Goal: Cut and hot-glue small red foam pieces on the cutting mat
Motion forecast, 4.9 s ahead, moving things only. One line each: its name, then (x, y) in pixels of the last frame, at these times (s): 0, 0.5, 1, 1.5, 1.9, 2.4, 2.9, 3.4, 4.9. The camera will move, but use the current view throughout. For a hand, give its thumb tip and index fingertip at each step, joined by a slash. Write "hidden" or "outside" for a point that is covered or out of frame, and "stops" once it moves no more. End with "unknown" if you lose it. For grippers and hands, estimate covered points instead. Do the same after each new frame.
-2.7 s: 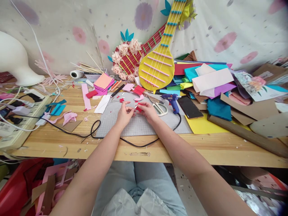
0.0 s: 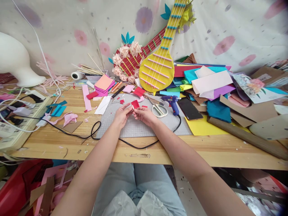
small red foam piece: (135, 104) (135, 106) (135, 106) (135, 106) (137, 107) (138, 110) (136, 110) (138, 111) (137, 108)
left hand: (133, 107)/(131, 103) (133, 107)/(125, 105) (133, 107)/(124, 106) (133, 108)/(126, 106) (137, 109)/(127, 106) (137, 111)/(129, 107) (135, 110)/(127, 106) stops
right hand: (133, 110)/(134, 111) (134, 107)/(137, 108) (134, 108)/(136, 109) (134, 109)/(137, 110) (133, 109)/(133, 108) (135, 108)/(135, 108) (136, 110)/(135, 112) (135, 106)/(138, 109) (139, 108)/(138, 107)

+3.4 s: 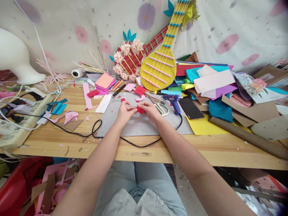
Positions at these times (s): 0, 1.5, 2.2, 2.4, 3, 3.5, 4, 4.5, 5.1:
small red foam piece: (140, 109) (138, 107) (137, 107) (136, 107) (137, 108) (137, 107) (137, 107) (138, 107) (132, 106)
left hand: (138, 109)/(129, 104) (136, 106)/(128, 103) (137, 106)/(128, 104) (136, 106)/(128, 104) (137, 107)/(127, 104) (136, 107)/(126, 104) (135, 107)/(124, 105) (135, 106)/(128, 105) (130, 105)/(120, 106)
right hand: (136, 105)/(139, 107) (140, 106)/(139, 105) (137, 106)/(139, 105) (136, 106)/(139, 106) (137, 107)/(141, 106) (137, 107)/(141, 106) (134, 109)/(138, 104) (135, 109)/(141, 103) (152, 106)/(154, 105)

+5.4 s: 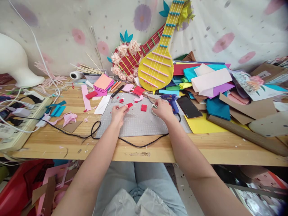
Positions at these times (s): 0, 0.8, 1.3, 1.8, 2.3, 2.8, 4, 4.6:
white-handled scissors: (153, 104) (154, 104) (142, 110) (138, 110) (144, 109) (146, 108) (143, 110) (143, 110)
right hand: (153, 108)/(155, 105) (156, 108)/(157, 110) (140, 119)/(145, 113) (136, 117)/(143, 115) (140, 115)/(145, 112) (144, 113)/(151, 112) (147, 113)/(149, 109) (147, 113)/(149, 109)

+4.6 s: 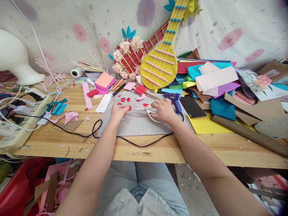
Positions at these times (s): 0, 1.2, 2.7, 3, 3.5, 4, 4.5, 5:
small red foam piece: (130, 108) (131, 108) (131, 109) (133, 109) (132, 109) (133, 109) (134, 110) (136, 110)
white-handled scissors: (146, 109) (146, 109) (147, 110) (151, 112) (155, 102) (145, 105) (146, 103) (146, 103)
left hand: (130, 107)/(122, 104) (131, 107)/(123, 104) (132, 107)/(124, 104) (133, 108)/(125, 104) (132, 107)/(124, 105) (134, 108)/(125, 105) (137, 108)/(129, 105) (136, 108)/(130, 105)
right hand: (149, 112)/(151, 108) (149, 111)/(153, 109) (147, 115)/(152, 113) (149, 116)/(154, 116) (154, 106)/(158, 105) (152, 106)/(152, 106) (135, 107)/(137, 110) (136, 105)/(139, 108)

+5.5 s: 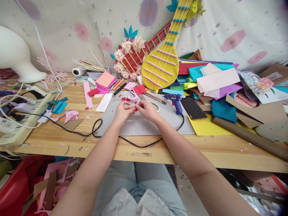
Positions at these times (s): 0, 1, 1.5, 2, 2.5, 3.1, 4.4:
small red foam piece: (136, 109) (135, 105) (135, 105) (132, 106) (129, 105) (127, 105) (124, 106)
left hand: (137, 107)/(130, 105) (134, 106)/(124, 105) (134, 106)/(127, 105) (131, 104)/(123, 104) (130, 103)/(120, 104) (128, 103)/(118, 104) (124, 104)/(117, 105)
right hand: (136, 106)/(137, 108) (133, 108)/(134, 108) (134, 109)/(136, 109) (177, 112)/(174, 111) (194, 108)/(192, 104) (187, 111)/(198, 100) (202, 117)/(195, 109)

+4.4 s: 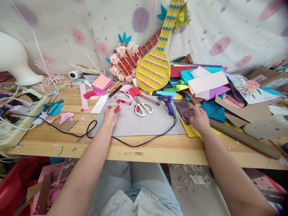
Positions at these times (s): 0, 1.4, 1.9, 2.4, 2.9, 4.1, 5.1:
small red foam piece: (118, 108) (122, 109) (126, 111) (125, 111) (134, 112) (127, 110) (127, 110)
blue hot glue gun: (167, 101) (167, 101) (164, 95) (149, 105) (144, 101) hidden (142, 109)
left hand: (118, 105)/(111, 107) (122, 106)/(115, 107) (126, 109)/(120, 109) (126, 109)/(119, 109) (134, 111)/(127, 110) (127, 108)/(119, 108) (127, 108)/(119, 108)
right hand: (193, 117)/(187, 110) (170, 108)/(175, 102) (160, 99)/(161, 100) (144, 108)/(146, 110) (134, 110)/(138, 107) unknown

